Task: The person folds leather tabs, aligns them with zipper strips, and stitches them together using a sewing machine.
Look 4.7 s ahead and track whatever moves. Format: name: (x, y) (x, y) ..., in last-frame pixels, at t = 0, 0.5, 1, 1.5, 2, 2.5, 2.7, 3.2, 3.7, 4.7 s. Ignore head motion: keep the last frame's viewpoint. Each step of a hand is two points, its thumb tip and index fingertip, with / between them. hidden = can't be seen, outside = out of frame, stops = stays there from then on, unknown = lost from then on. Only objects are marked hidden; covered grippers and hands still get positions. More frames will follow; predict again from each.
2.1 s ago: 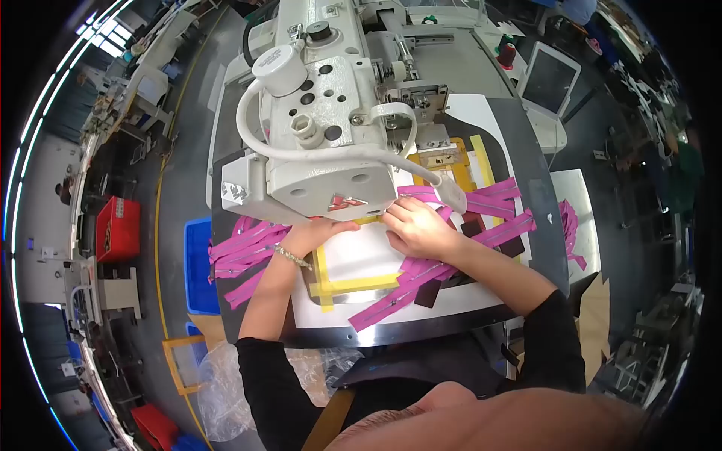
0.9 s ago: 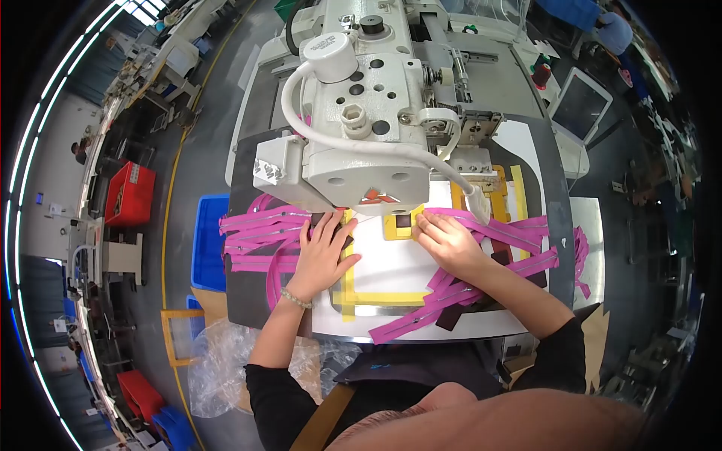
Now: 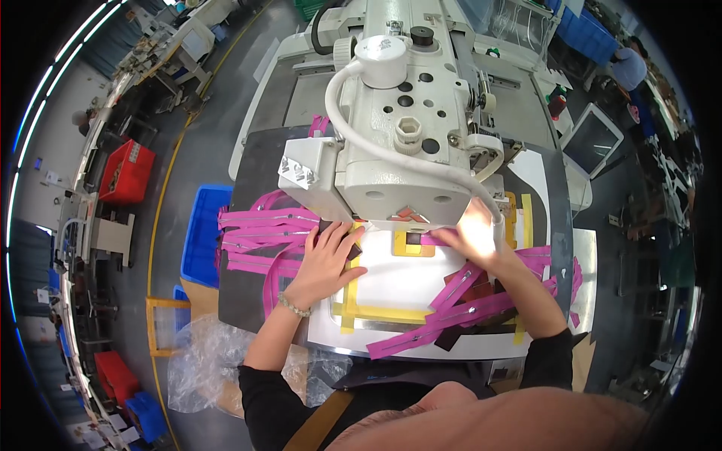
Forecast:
pink zipper with dark leather end tab: (485, 246) (479, 255) (482, 284) (509, 290) (475, 309) (493, 293) (478, 299) (389, 339) (384, 321) (391, 310)
left hand: (364, 268)/(359, 230) (398, 257)/(390, 234) (405, 264)/(404, 248) (419, 263)/(416, 238) (414, 257)/(408, 231) (409, 255)/(414, 240) (409, 253)/(416, 230) (384, 269)/(410, 245) (392, 290)/(408, 259) (399, 290)/(412, 243)
right hand: (439, 234)/(443, 204) (429, 244)/(431, 235) (434, 274)/(429, 271) (480, 269)/(470, 257) (447, 294)/(434, 279) (470, 276)/(462, 264) (457, 289)/(448, 275) (390, 338)/(365, 309) (414, 296)/(408, 289) (415, 261)/(422, 273)

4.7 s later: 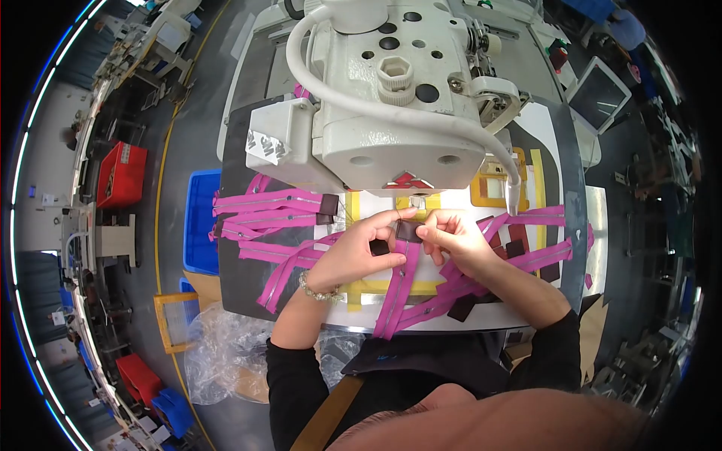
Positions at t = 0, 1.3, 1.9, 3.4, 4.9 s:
pink zipper with dark leather end tab: (397, 289) (323, 276) stops
dark brown leather tab: (461, 308) (462, 307) (461, 310) (457, 350) (462, 330)
left hand: (404, 263)/(415, 210) (342, 276)/(340, 245) (446, 338)/(461, 321) (438, 344)/(457, 347) (458, 331)/(452, 321)
right hand: (420, 229)/(428, 242) (466, 335)/(467, 325) (457, 337)/(462, 332) (462, 348)/(468, 345) (468, 339)/(468, 334)

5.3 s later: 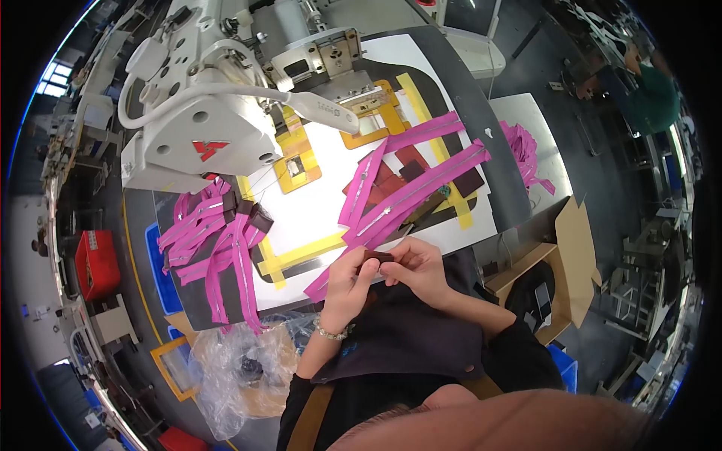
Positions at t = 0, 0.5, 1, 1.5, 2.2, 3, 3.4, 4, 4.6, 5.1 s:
dark brown leather tab: (379, 258) (378, 255) (378, 256) (377, 256) (370, 266) (351, 248) (337, 244) (299, 165) stops
left hand: (375, 259)/(380, 259) (372, 257)/(368, 266) (371, 257)/(366, 268) (373, 259)/(363, 272) (367, 271)/(361, 275) (338, 249)/(354, 256) (326, 242)/(326, 255) (268, 205)/(261, 194) (306, 201)/(298, 183) (291, 200)/(289, 185)
right hand: (383, 267)/(386, 261) (380, 265)/(387, 257) (380, 263)/(388, 259) (381, 261)/(386, 262) (374, 275)/(390, 274) (352, 256)/(365, 263) (338, 246)/(349, 248) (296, 163)/(306, 170) (298, 166)/(309, 171) (317, 180)/(297, 168)

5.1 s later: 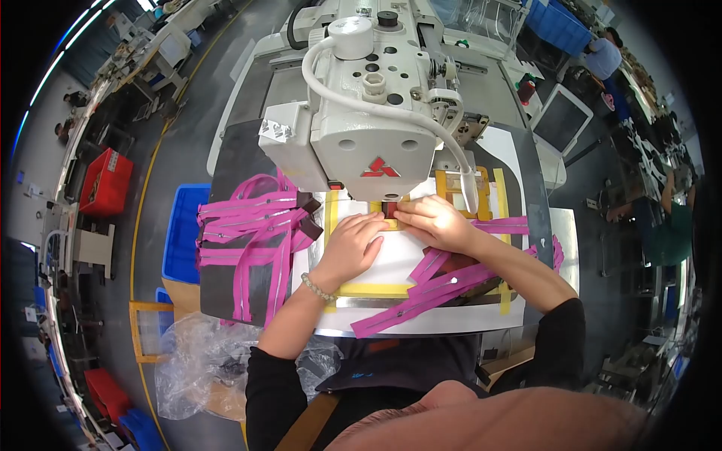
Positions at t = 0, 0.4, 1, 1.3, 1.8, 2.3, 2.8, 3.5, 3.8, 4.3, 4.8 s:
pink zipper strip: (474, 227) (474, 227) (474, 227) (474, 227) (474, 226) (468, 221) (455, 217) (453, 212) (450, 207) stops
left hand: (380, 239)/(384, 225) (381, 240)/(384, 226) (381, 239)/(385, 226) (377, 236)/(377, 231) (378, 235)/(377, 234) (412, 276)/(413, 270) (382, 230)/(378, 233) (377, 228)/(371, 230) (376, 229)/(370, 230) (376, 231)/(373, 232) (393, 250)/(394, 236)
right hand: (408, 232)/(397, 214) (413, 231)/(397, 215) (415, 235)/(398, 216) (423, 220)/(412, 210) (508, 225)/(510, 211) (502, 235)/(504, 228) (499, 202)/(495, 198) (435, 220)/(426, 210) (432, 214)/(423, 204) (422, 207)/(416, 182) (416, 221)/(405, 206)

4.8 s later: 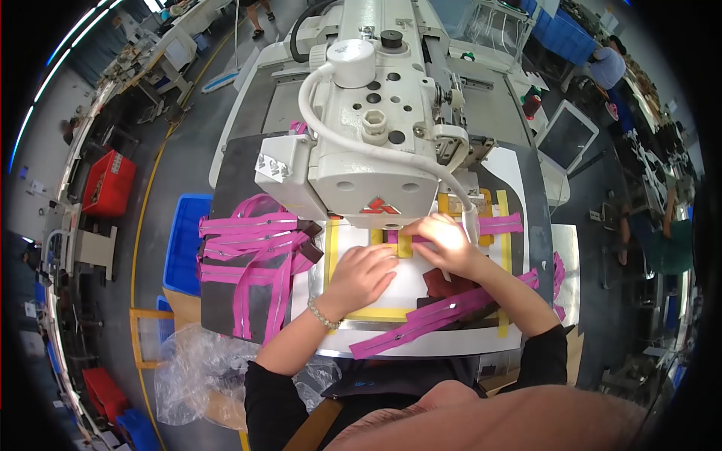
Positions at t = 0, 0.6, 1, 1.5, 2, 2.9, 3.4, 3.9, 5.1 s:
pink zipper strip: (455, 230) (469, 224) (485, 217) (489, 216) (499, 213) (504, 214) (491, 219) (492, 220) (495, 214)
left hand: (393, 276)/(394, 262) (400, 290)/(406, 265) (400, 291)/(404, 266) (400, 288)/(405, 265) (400, 289)/(406, 267) (393, 285)/(407, 268) (391, 291)/(400, 278) (392, 292)/(401, 280) (395, 296)/(402, 275)
right hand: (416, 247)/(406, 232) (428, 243)/(416, 232) (432, 246)/(420, 231) (433, 249)/(422, 231) (434, 250)/(426, 236) (432, 246)/(425, 237) (432, 242)/(419, 229) (433, 243)/(419, 229) (430, 237)/(421, 226)

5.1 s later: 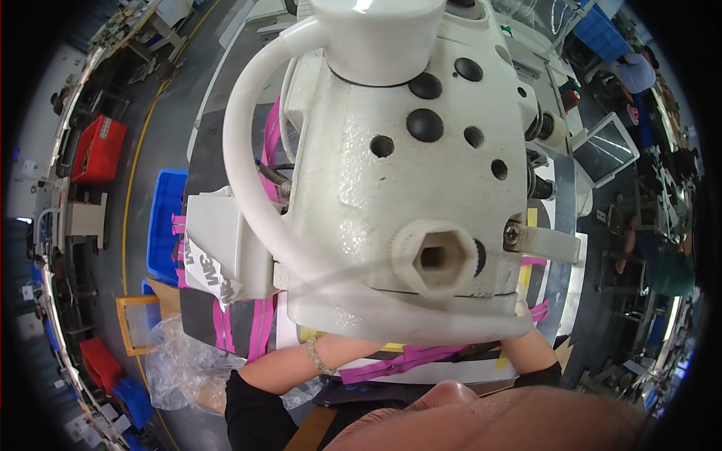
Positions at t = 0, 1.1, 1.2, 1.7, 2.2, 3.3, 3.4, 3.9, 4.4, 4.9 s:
pink zipper strip: (530, 260) (503, 270) (505, 269) (453, 266) (404, 262) (490, 272) (489, 271) (483, 269) (510, 262) (494, 260)
left hand: (394, 322)/(405, 300) (400, 317)/(405, 299) (399, 317)/(406, 300) (399, 318)/(406, 300) (398, 317)/(406, 300) (404, 313)/(404, 300) (402, 313)/(404, 302) (375, 283)/(386, 265) (364, 282)/(374, 272) (375, 284)/(375, 264)
right hand: (446, 270)/(438, 257) (442, 272)/(436, 265) (445, 271)/(438, 266) (445, 272)/(440, 266) (445, 267)/(436, 261) (429, 283)/(418, 275) (428, 285)/(418, 277) (423, 287)/(419, 276) (432, 285)/(421, 277) (433, 287)/(422, 274)

